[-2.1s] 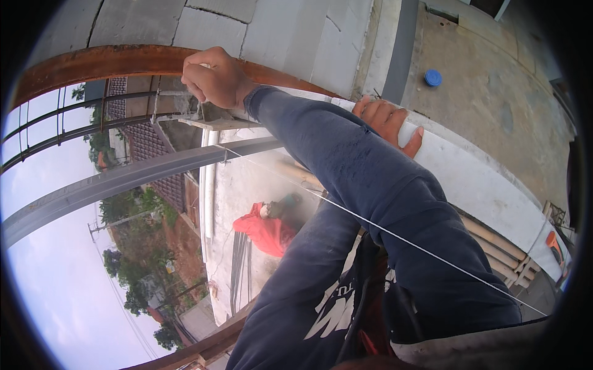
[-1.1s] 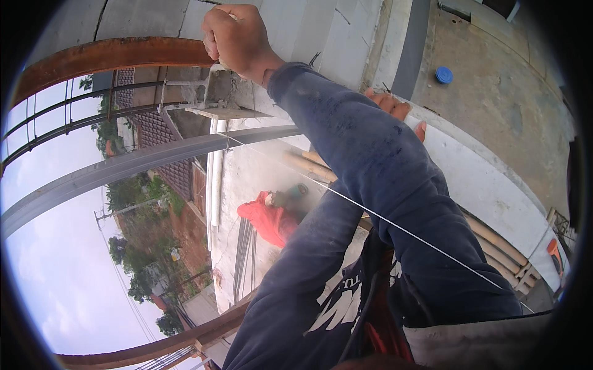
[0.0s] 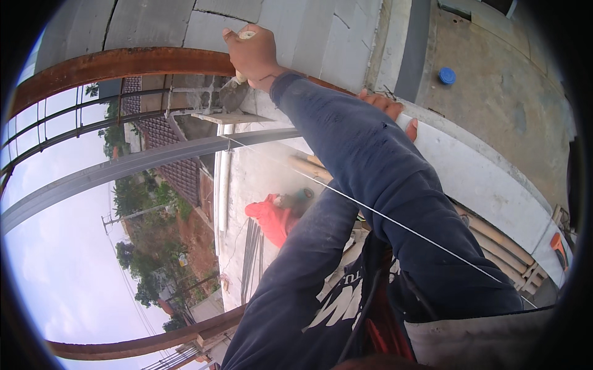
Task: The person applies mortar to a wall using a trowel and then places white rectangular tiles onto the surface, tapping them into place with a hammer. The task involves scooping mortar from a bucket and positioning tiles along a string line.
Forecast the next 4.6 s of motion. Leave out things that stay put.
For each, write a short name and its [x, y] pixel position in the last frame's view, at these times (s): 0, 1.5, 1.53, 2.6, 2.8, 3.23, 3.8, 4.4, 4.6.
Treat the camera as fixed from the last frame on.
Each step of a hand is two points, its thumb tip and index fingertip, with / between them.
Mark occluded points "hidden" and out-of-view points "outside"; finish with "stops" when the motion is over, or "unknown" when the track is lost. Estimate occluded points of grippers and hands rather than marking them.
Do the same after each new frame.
wooden-handled trowel: [232, 81] [223, 94] [219, 87] [282, 96] [256, 90] [247, 111] [299, 82] [300, 94] [288, 92]
left hand: [410, 125]/[398, 106] [410, 128]/[398, 108] [411, 128]/[399, 108] [419, 116]/[408, 88] [409, 111]/[401, 89] [394, 112]/[382, 91] [427, 113]/[411, 89] [411, 152]/[404, 136] [411, 201]/[407, 188]
right hand: [221, 35]/[232, 50] [201, 60]/[209, 68] [203, 54]/[211, 61] [278, 90]/[280, 85] [274, 93]/[276, 82] [264, 116]/[271, 105] [328, 96]/[320, 77] [314, 86]/[317, 81] [295, 83]/[300, 86]

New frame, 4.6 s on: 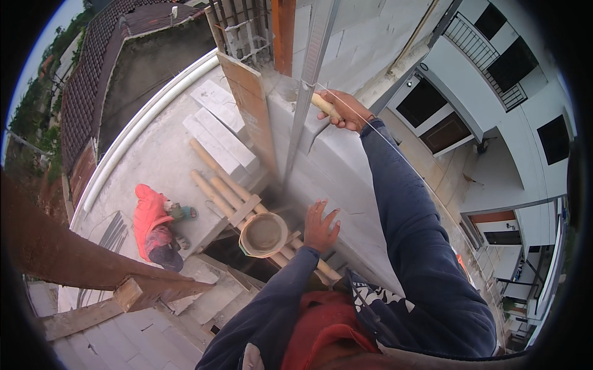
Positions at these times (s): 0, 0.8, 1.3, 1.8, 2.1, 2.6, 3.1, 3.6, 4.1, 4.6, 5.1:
wooden-handled trowel: [310, 95] [400, 221] [432, 256] [418, 262] [413, 275] [404, 269] [419, 286] [413, 312] [383, 291] [368, 282] [349, 254]
left hand: [336, 223]/[336, 211] [309, 175]/[306, 163] [363, 146]/[347, 121] [357, 145]/[343, 121] [328, 102]/[304, 87] [380, 212]/[380, 191] [368, 155]/[349, 128] [419, 299]/[428, 284] [307, 283]/[301, 283] [249, 254]/[252, 258] [250, 247]/[255, 251]
right hand: [325, 93]/[317, 98] [422, 241]/[418, 231] [420, 284]/[423, 283] [407, 292]/[412, 286] [405, 302]/[410, 296] [398, 296]/[403, 288] [410, 310]/[416, 300] [407, 327]/[413, 319] [384, 304]/[388, 297] [367, 299]/[370, 291] [356, 267]/[355, 258]

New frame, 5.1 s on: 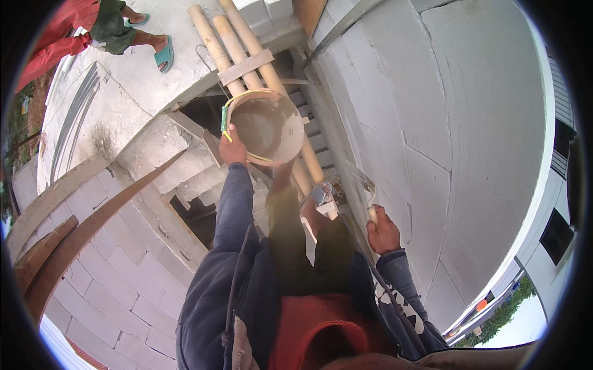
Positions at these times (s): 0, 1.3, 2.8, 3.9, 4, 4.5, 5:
wooden-handled trowel: [371, 196] [404, 282] hidden [569, 223] [503, 260] [433, 275] [537, 285]
orange mortar bucket: [263, 128] [409, 303] [441, 255] [428, 157] [441, 180] [448, 236] [447, 207]
left hand: [230, 124]/[236, 130] outside [285, 145]/[321, 117] unknown
right hand: [371, 221]/[375, 207] [396, 301]/[404, 282] unknown

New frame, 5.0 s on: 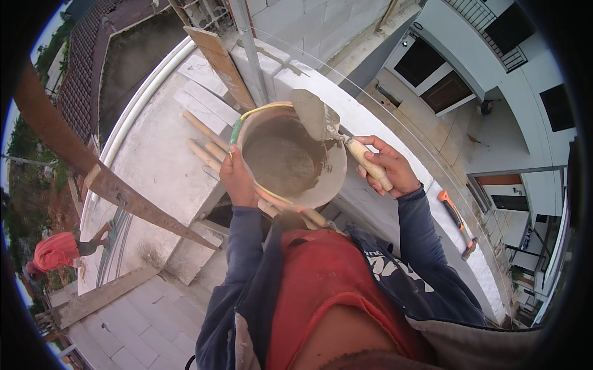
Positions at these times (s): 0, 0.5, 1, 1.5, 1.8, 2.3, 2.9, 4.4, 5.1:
wooden-handled trowel: [339, 136] [340, 94] [308, 77] [320, 76] [308, 161] [287, 193] [319, 98] [339, 98] [345, 120]
orange mortar bucket: [290, 155] [259, 159] [265, 163] [262, 163] [266, 159] [291, 158] [267, 158] [262, 173] [295, 187]
left hand: [231, 146]/[247, 144] [214, 158]/[229, 160] [217, 159]/[232, 165] [224, 157]/[235, 167] [227, 140]/[237, 147] [263, 126]/[257, 147] [231, 152]/[239, 153] [223, 171]/[233, 180] [244, 181]/[254, 179]
right hand: [368, 152]/[354, 140] [349, 120]/[345, 103] [317, 95]/[314, 83] [325, 100]/[325, 85] [323, 184]/[315, 169] [301, 210]/[294, 194] [335, 112]/[327, 105] [356, 121]/[352, 109] [362, 141]/[361, 129]

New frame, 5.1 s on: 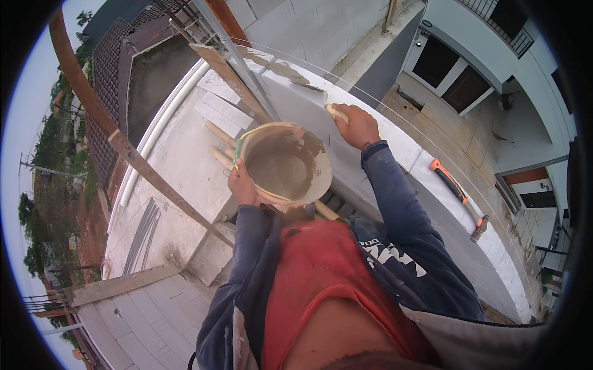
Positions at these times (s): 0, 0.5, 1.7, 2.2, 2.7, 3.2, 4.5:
wooden-handled trowel: [325, 102] [325, 189] hidden [386, 264] [381, 268] [384, 266] hidden
orange mortar bucket: [284, 165] [294, 178] [373, 238] [389, 262] [389, 272] [390, 272] hidden
left hand: [238, 160]/[249, 160] [254, 175]/[262, 175] [359, 248]/[360, 234] [315, 204]/[310, 197] [282, 198]/[280, 193] [288, 204]/[285, 201] [287, 211]/[281, 210]
right hand: [337, 115]/[337, 106] [337, 197]/[336, 189] [372, 260]/[373, 256] [377, 274]/[376, 273] [378, 279]/[379, 279] [365, 272]/[373, 271] [299, 180]/[300, 172]

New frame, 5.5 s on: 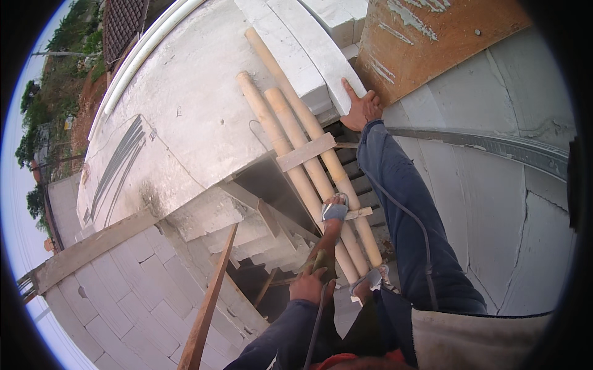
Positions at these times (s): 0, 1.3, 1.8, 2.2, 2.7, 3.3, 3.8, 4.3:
white rectangular block: [320, 55] [423, 301] [422, 337] [418, 352] outside outside outside hidden
left hand: [334, 283]/[324, 270] [348, 299]/[339, 285] [421, 344]/[421, 331] [386, 302]/[390, 300] [374, 303]/[392, 289] [391, 308]/[417, 298] [325, 330]/[360, 310] unknown
right hand: [349, 118]/[345, 80] [416, 325]/[424, 300] [411, 353]/[424, 338] outside outside unknown

